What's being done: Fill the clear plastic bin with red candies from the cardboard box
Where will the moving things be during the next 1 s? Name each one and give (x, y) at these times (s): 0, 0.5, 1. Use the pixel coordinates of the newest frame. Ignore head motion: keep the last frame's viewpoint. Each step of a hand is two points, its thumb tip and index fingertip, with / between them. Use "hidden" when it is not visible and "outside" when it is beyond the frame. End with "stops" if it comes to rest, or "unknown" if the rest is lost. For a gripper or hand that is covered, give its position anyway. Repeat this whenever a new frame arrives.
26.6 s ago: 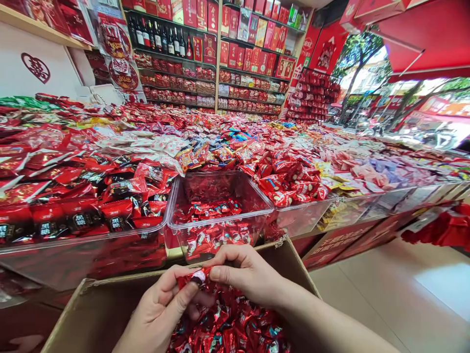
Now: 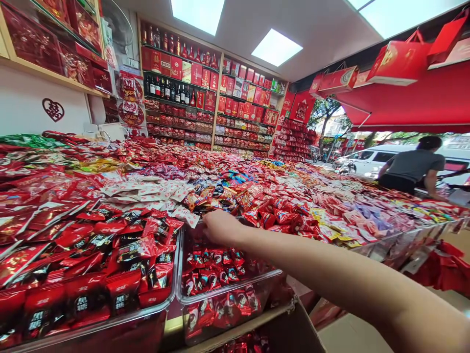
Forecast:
blue and white wrapped candy: hidden (229, 194) (220, 342)
right hand: (208, 229)/(207, 229) (237, 203)/(236, 207) outside

